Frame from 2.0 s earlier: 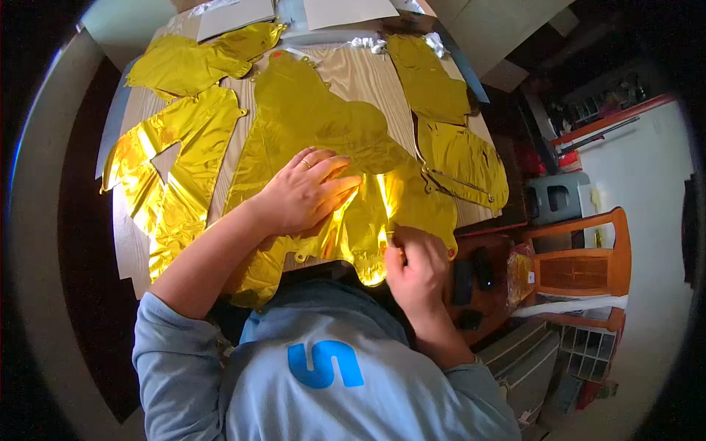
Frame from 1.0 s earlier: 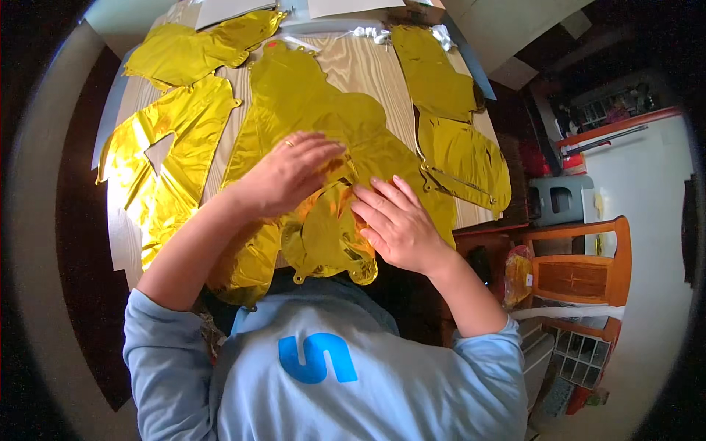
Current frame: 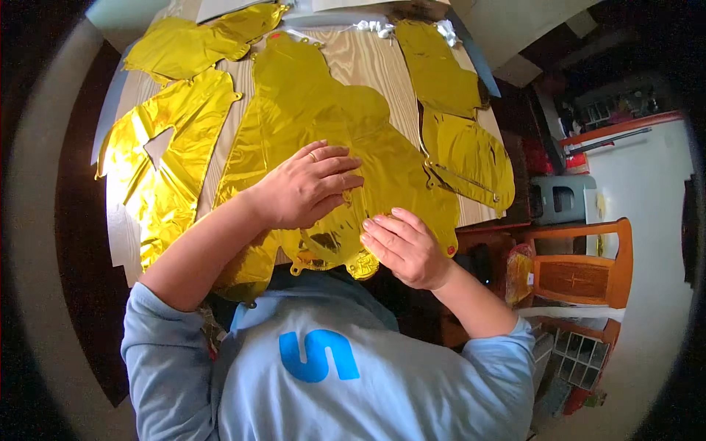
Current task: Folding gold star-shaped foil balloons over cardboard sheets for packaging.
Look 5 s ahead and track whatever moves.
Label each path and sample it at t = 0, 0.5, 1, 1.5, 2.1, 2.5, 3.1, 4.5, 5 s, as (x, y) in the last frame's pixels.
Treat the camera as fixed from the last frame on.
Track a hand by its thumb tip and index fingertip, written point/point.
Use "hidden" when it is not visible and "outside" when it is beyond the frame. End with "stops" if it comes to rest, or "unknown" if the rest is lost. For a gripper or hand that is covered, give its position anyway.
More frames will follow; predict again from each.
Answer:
gold foil balloon bundle: (331, 141) (325, 151) (324, 149) (323, 152) (321, 154) (325, 154) (328, 155) hidden (335, 153)
left hand: (338, 196)/(360, 176) (305, 166)/(311, 137) (305, 170)/(312, 141) (307, 171)/(313, 140) (308, 172)/(314, 141) (310, 172)/(315, 141) (309, 167)/(313, 126) (266, 188)/(262, 154) (327, 165)/(323, 118)
right hand: (380, 252)/(368, 236) (398, 171)/(385, 144) (350, 97)/(368, 96) (345, 96)/(349, 94) (346, 123)/(335, 103) (342, 127)/(331, 110) (342, 127)/(328, 109) unknown

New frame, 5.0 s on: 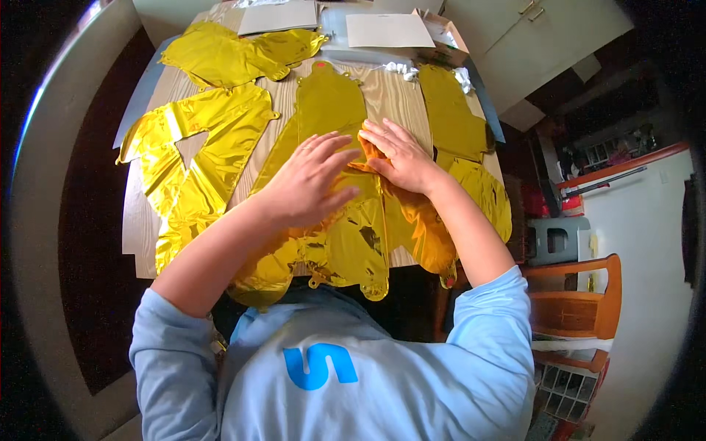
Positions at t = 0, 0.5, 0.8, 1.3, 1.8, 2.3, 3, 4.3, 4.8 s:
gold foil balloon bundle: (355, 182) (361, 189) (362, 184) (350, 191) (338, 189) (330, 188) (324, 214) (319, 201) (337, 192)
left hand: (353, 191)/(353, 149) (357, 215)/(359, 161) (356, 216)/(357, 162) (340, 207)/(352, 160) (321, 194)/(348, 157) (315, 172)/(315, 136) (371, 177)/(380, 150) (245, 279)/(261, 284) (342, 297)/(352, 279)
right hand: (371, 161)/(363, 132) (377, 162)/(373, 125) (458, 255)/(468, 267) (355, 296)/(365, 289) (371, 182)/(373, 156) (370, 188)/(372, 154) (369, 190)/(371, 156) (362, 240)/(362, 200) (369, 245)/(363, 207)

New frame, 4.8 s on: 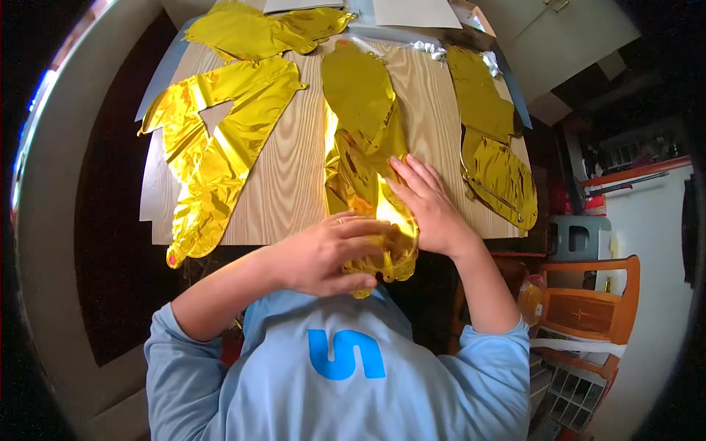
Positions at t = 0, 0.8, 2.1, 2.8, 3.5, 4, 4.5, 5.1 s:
left hand: (365, 267)/(376, 249) (329, 168)/(334, 136) (339, 202)/(353, 159) (330, 119)/(337, 98) (347, 180)/(336, 128) (349, 180)/(341, 126) (349, 183)/(341, 131) (348, 185)/(340, 132)
right hand: (394, 218)/(390, 179) (340, 251)/(335, 221) (391, 196)/(387, 178) (332, 246)/(328, 223) (394, 158)/(396, 130) (393, 162)/(392, 136) (392, 168)/(390, 142) (408, 164)/(406, 148)

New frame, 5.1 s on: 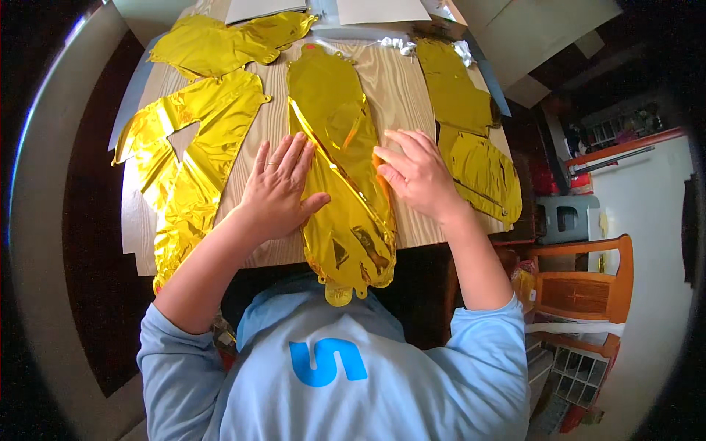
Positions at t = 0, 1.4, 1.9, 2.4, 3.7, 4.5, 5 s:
gold foil balloon bundle: (338, 168) (339, 166) (340, 191) (342, 193) (342, 152) (344, 141) (355, 197)
printed FALL cardboard sheet: (382, 10) (382, 10) (382, 10) (382, 10) (382, 10) (389, 9) (353, 120)
left hand: (322, 197)/(309, 144) (360, 120)/(367, 101) (366, 154)/(373, 141) (368, 152)/(375, 138) (335, 184)/(334, 152) (335, 182)/(340, 149) (332, 215)/(335, 178)
right hand: (382, 170)/(378, 153) (383, 180)/(382, 162) (399, 197)/(388, 178) (413, 247)/(400, 228) (356, 209)/(357, 187) (409, 12)/(410, 23) (389, 155)/(388, 140)

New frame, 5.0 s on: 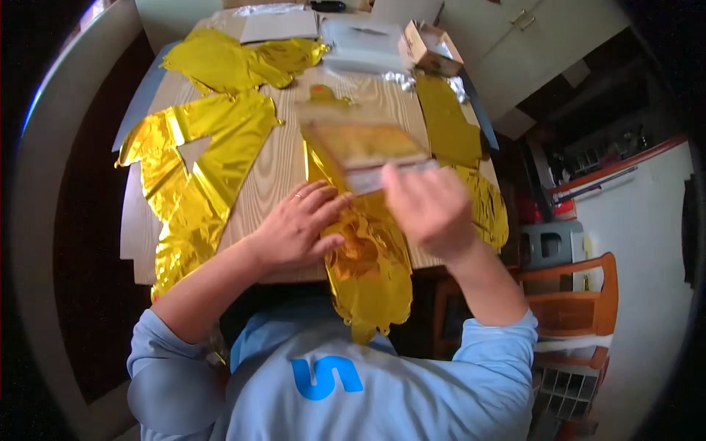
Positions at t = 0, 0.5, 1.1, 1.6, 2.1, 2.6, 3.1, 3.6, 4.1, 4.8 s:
gold foil balloon bundle: (359, 220) (367, 273) (358, 281) (359, 290) (358, 218) (395, 204) (327, 244) (328, 255) (348, 255) (328, 229)
printed FALL cardboard sheet: (366, 149) (343, 213) (347, 223) (349, 227) (350, 231) (439, 169) (350, 247) (344, 267) (355, 249) (334, 227)
left hand: (336, 236)/(341, 202) (308, 280)/(330, 242) (312, 278)/(326, 260) (317, 274)/(321, 266) (324, 269)/(312, 268) (301, 264)/(290, 221) (333, 324)/(352, 302) (300, 314)/(324, 298) (297, 281)/(317, 254) (294, 282)/(301, 253)
right hand: (397, 182)/(396, 168) (432, 268)/(417, 251) (390, 297)/(388, 291) (391, 280)/(387, 268) (376, 284)/(384, 275) (426, 250)/(428, 251) (382, 278)/(373, 265) (399, 299)/(393, 266) (392, 289)/(382, 268) (359, 279)/(351, 275)

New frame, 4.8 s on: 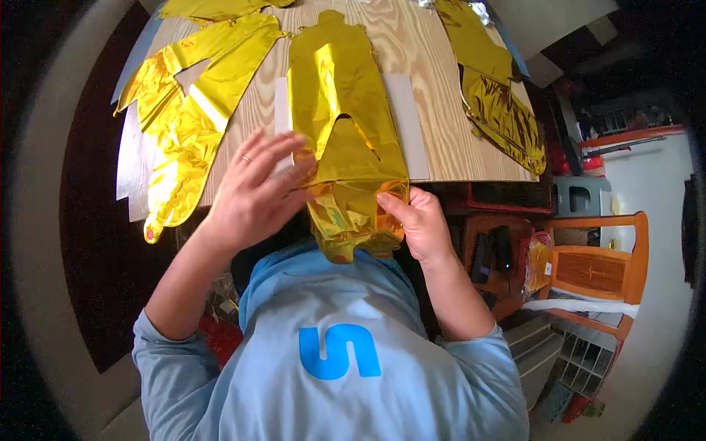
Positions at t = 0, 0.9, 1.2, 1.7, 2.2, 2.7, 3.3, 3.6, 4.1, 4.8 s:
gold foil balloon bundle: (344, 135) (349, 129) (350, 118) (346, 109) (342, 113) (343, 112) (353, 94) (354, 90) (363, 99) (352, 82)
printed FALL cardboard sheet: (351, 128) (350, 127) (350, 130) (346, 131) (343, 135) (343, 135) (355, 120) (359, 116) stops
left hand: (303, 197)/(310, 159) (312, 199)/(317, 160) (307, 198)/(317, 160) (304, 199)/(313, 166) (297, 199)/(308, 171) (291, 176)/(296, 161) (304, 182)/(317, 159) (297, 187)/(317, 163) (349, 117)/(370, 81) (370, 161)/(365, 112)
right hand: (382, 194)/(373, 192) (388, 195)/(378, 194) (403, 197)/(408, 192) (384, 191)/(376, 164) (391, 190)/(378, 164) (410, 180)/(406, 161) (411, 174)/(409, 150) (352, 208)/(338, 166) (346, 208)/(315, 174) (339, 209)/(324, 173)

